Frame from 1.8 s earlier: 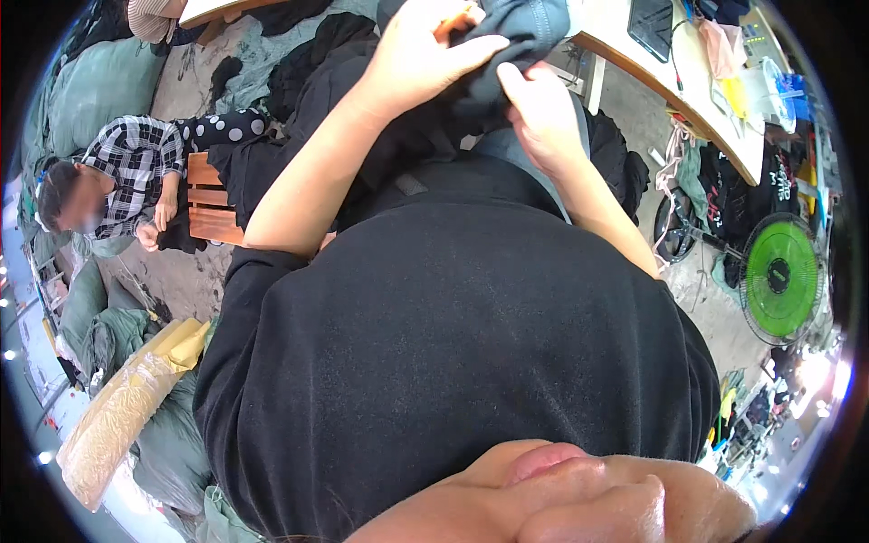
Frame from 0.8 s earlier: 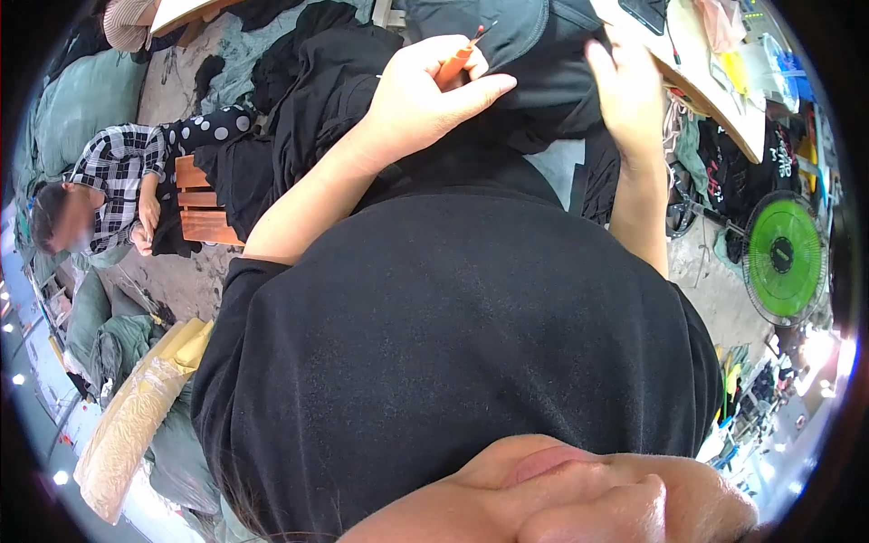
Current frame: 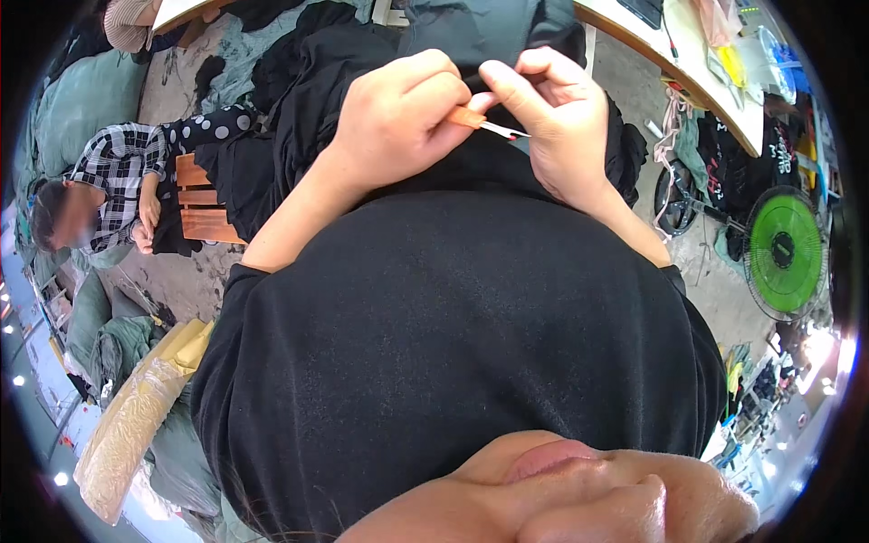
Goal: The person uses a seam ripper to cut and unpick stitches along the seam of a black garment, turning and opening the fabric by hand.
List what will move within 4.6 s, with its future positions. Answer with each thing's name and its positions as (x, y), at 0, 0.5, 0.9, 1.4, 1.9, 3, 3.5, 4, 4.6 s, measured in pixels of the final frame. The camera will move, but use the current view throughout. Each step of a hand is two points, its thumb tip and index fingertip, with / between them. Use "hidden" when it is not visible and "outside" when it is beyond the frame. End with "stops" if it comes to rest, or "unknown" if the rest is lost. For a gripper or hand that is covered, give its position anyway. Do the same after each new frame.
orange-handled seam ripper: (471, 119) (408, 97) (399, 122) (402, 121) (405, 108) (420, 94) (413, 107) (416, 101) (425, 90)
black garment: (489, 34) (448, 53) (438, 72) (431, 71) (435, 63) (461, 52) (457, 58) (455, 48) (456, 46)
left hand: (483, 107)/(454, 103) (400, 118)/(407, 98) (393, 140)/(392, 119) (394, 137)/(396, 120) (404, 125)/(402, 106) (418, 111)/(418, 95) (411, 124)/(410, 107) (412, 116)/(413, 100) (422, 109)/(422, 96)
right hand: (489, 78)/(499, 78) (430, 93)/(433, 92) (423, 109)/(421, 102) (419, 114)/(417, 105) (417, 116)/(417, 104) (426, 112)/(426, 103) (421, 119)/(424, 111) (428, 114)/(435, 104) (431, 113)/(438, 103)

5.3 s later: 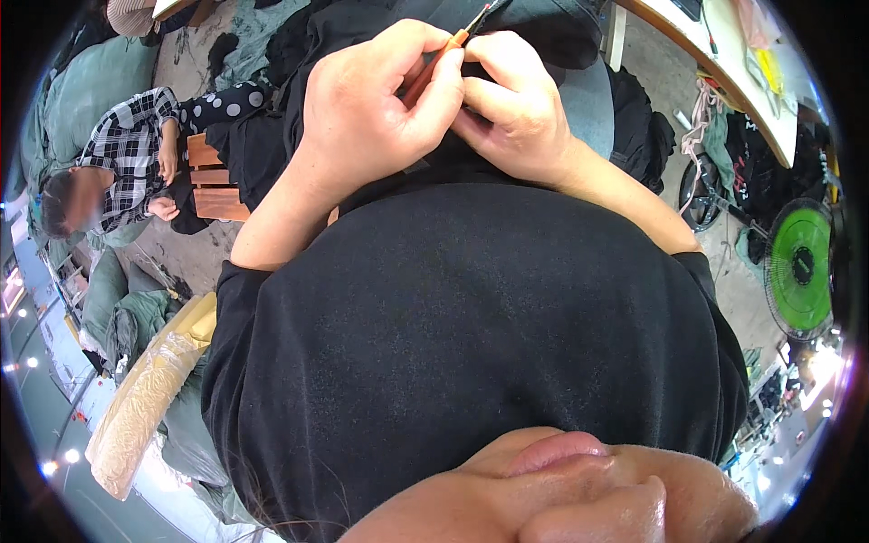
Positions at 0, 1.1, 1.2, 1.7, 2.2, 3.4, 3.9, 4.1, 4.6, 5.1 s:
orange-handled seam ripper: (458, 39) (431, 6) (438, 14) (461, 42) (480, 16) (496, 1) outside outside stops
black garment: (516, 19) (479, 61) (476, 64) (454, 16) (457, 4) (520, 32) (541, 37) stops
left hand: (449, 60)/(452, 48) (471, 5)/(456, 18) (467, 18)/(460, 17) (454, 63)/(453, 56) (470, 42)/(470, 41) (496, 19)/(475, 29) (522, 10)/(493, 17) (510, 16)/(483, 23) (508, 19)/(483, 29) (511, 24)/(477, 40)
right hand: (448, 100)/(457, 88) (494, 17)/(488, 15) (493, 17)/(487, 16) (493, 23)/(493, 23) (486, 37)/(484, 14) (492, 31)/(497, 12) (498, 29)/(507, 11) (499, 28)/(506, 11) (495, 31)/(503, 12) (492, 31)/(501, 12)

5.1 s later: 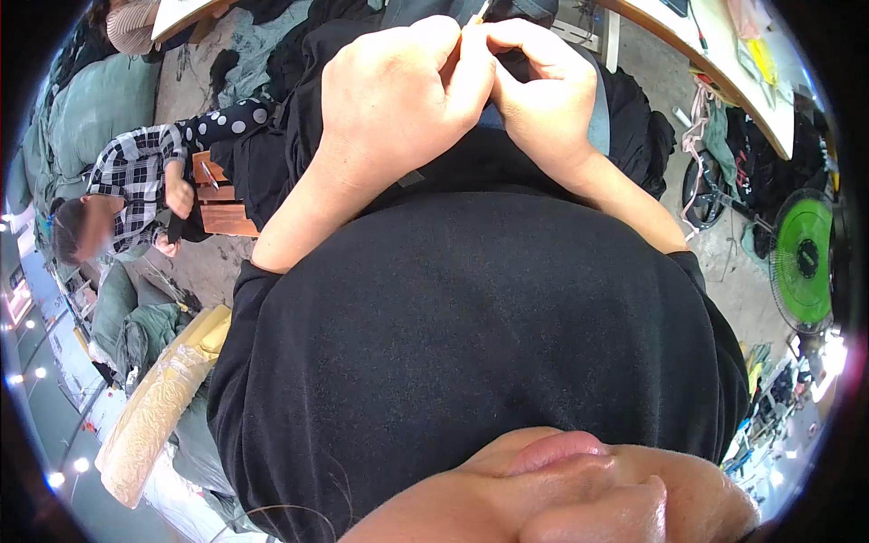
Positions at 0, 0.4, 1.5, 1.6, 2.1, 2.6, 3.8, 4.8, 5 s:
orange-handled seam ripper: (475, 20) (461, 27) (452, 30) (452, 27) hidden hidden hidden outside outside
black garment: (509, 54) (495, 60) (508, 18) (513, 19) (530, 12) (540, 6) (534, 8) (544, 7) (546, 6)
left hand: (482, 47)/(451, 65) (467, 54)/(433, 67) (474, 24)/(439, 44) (482, 15)/(442, 42) outside/(465, 13) outside/(475, 10) outside outside outside
right hand: (465, 55)/(472, 34) (450, 64)/(458, 41) (454, 69)/(460, 40) (455, 68)/(461, 36) (462, 54)/(478, 45) (470, 47)/(484, 36) (457, 55)/(471, 47) (464, 50)/(475, 43) (464, 50)/(475, 41)

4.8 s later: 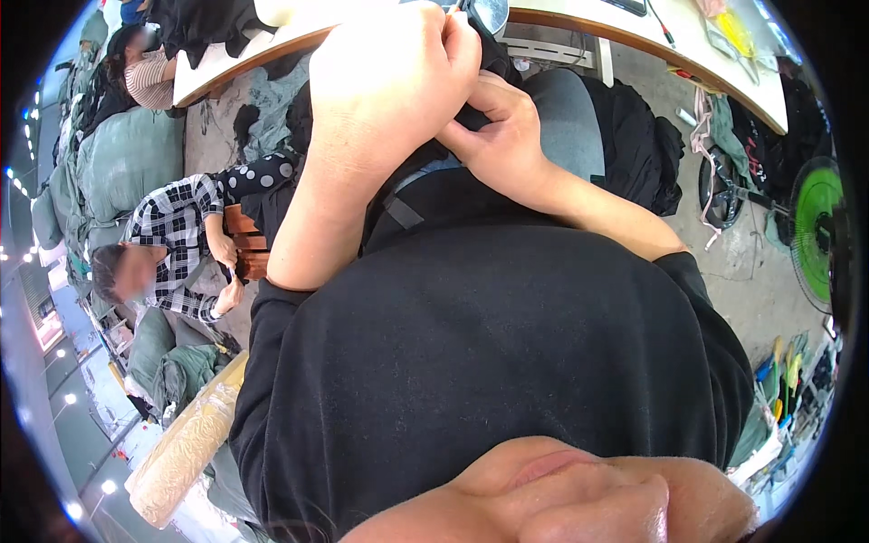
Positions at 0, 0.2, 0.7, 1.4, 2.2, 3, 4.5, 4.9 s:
orange-handled seam ripper: (451, 12) (450, 7) (437, 13) (452, 1) (428, 68) hidden hidden (387, 54)
black garment: (489, 57) (490, 56) (471, 60) (469, 58) (469, 107) (451, 84) (479, 75) (472, 81)
left hand: (469, 25)/(429, 40) (446, 32)/(429, 38) (453, 24)/(411, 43) (467, 8)/(431, 17) (471, 81)/(475, 75) (289, 24)/(300, 39) outside (435, 36)/(428, 26)
right hand: (428, 114)/(437, 106) (427, 115)/(436, 104) (425, 119)/(433, 110) (443, 107)/(448, 98) (496, 87)/(485, 73) (542, 60)/(545, 29) (519, 55)/(530, 47) (509, 85)/(520, 77)

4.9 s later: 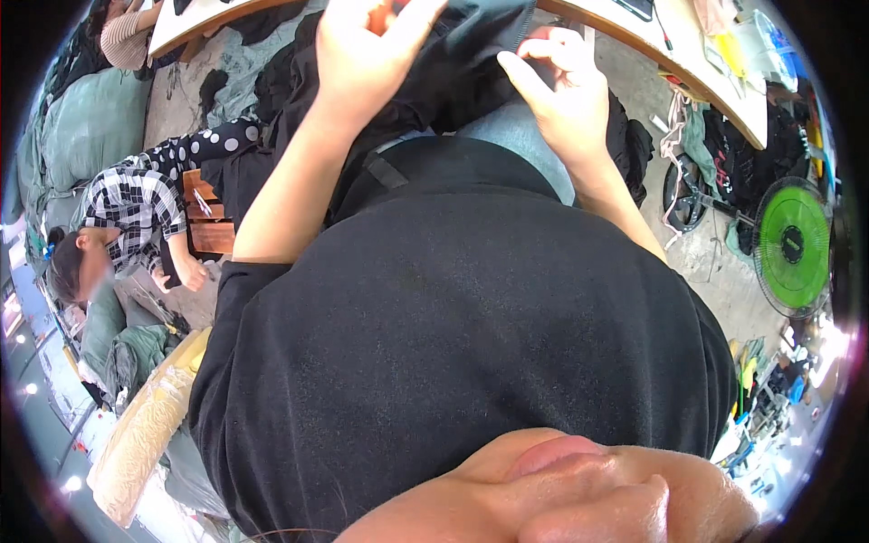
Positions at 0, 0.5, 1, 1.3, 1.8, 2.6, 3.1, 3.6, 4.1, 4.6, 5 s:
orange-handled seam ripper: (382, 12) (352, 45) hidden hidden hidden (341, 103) (367, 144) (290, 126) (319, 90) (364, 45) (423, 81)
black garment: (468, 54) (451, 66) (450, 63) (400, 84) (399, 95) (405, 83) (379, 89) (357, 91) (401, 197) (493, 151) (457, 183)
left hand: (439, 1)/outside (387, 51)/(401, 49) (440, 65)/(442, 58) (381, 28)/(393, 49) (381, 40)/(400, 49) (343, 121)/(354, 103) (368, 158)/(366, 137) (310, 123)/(311, 107) (398, 111)/(403, 100) (390, 59)/(405, 74) (438, 104)/(449, 92)
right hand: (506, 65)/(518, 58) (519, 67)/(512, 48) (513, 28)/(496, 25) (474, 64)/(468, 45) (437, 87)/(433, 66) (396, 137)/(407, 123) (390, 139)/(393, 125) (382, 151)/(386, 138) (435, 163)/(425, 146) (636, 219)/(627, 199) (595, 281)/(590, 266)

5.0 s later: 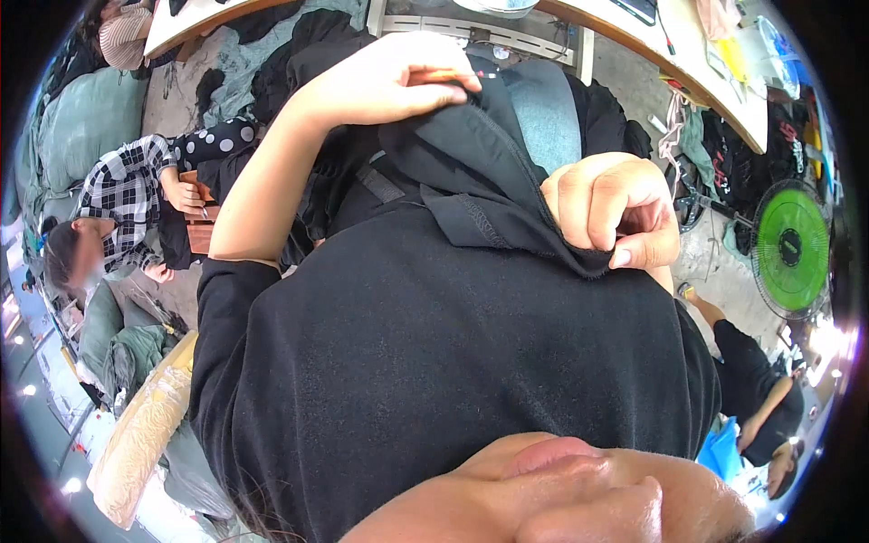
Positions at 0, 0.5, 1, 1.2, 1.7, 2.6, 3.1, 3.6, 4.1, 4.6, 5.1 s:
orange-handled seam ripper: (445, 76) (438, 110) (454, 127) (459, 135) outside hidden hidden hidden hidden (366, 78) (367, 168)
black garment: (482, 176) (517, 186) (534, 187) (536, 185) (563, 131) (494, 96) (531, 94) (511, 89) (498, 96) (436, 88) (409, 93)
left hand: (460, 99)/(470, 88) (447, 149)/(441, 135) (457, 164)/(467, 155) (451, 172)/(454, 162) outside outside outside outside outside (361, 101)/(380, 80) (364, 182)/(366, 159)
right hand: (620, 273)/(615, 259) (654, 267)/(649, 250) (672, 252)/(665, 236) (674, 251)/(668, 233) (719, 222)/(712, 208) (587, 195)/(598, 185) (631, 209)/(645, 200) (592, 214)/(606, 202) (562, 211)/(576, 200) (424, 165)/(436, 159) (396, 150)/(405, 140)

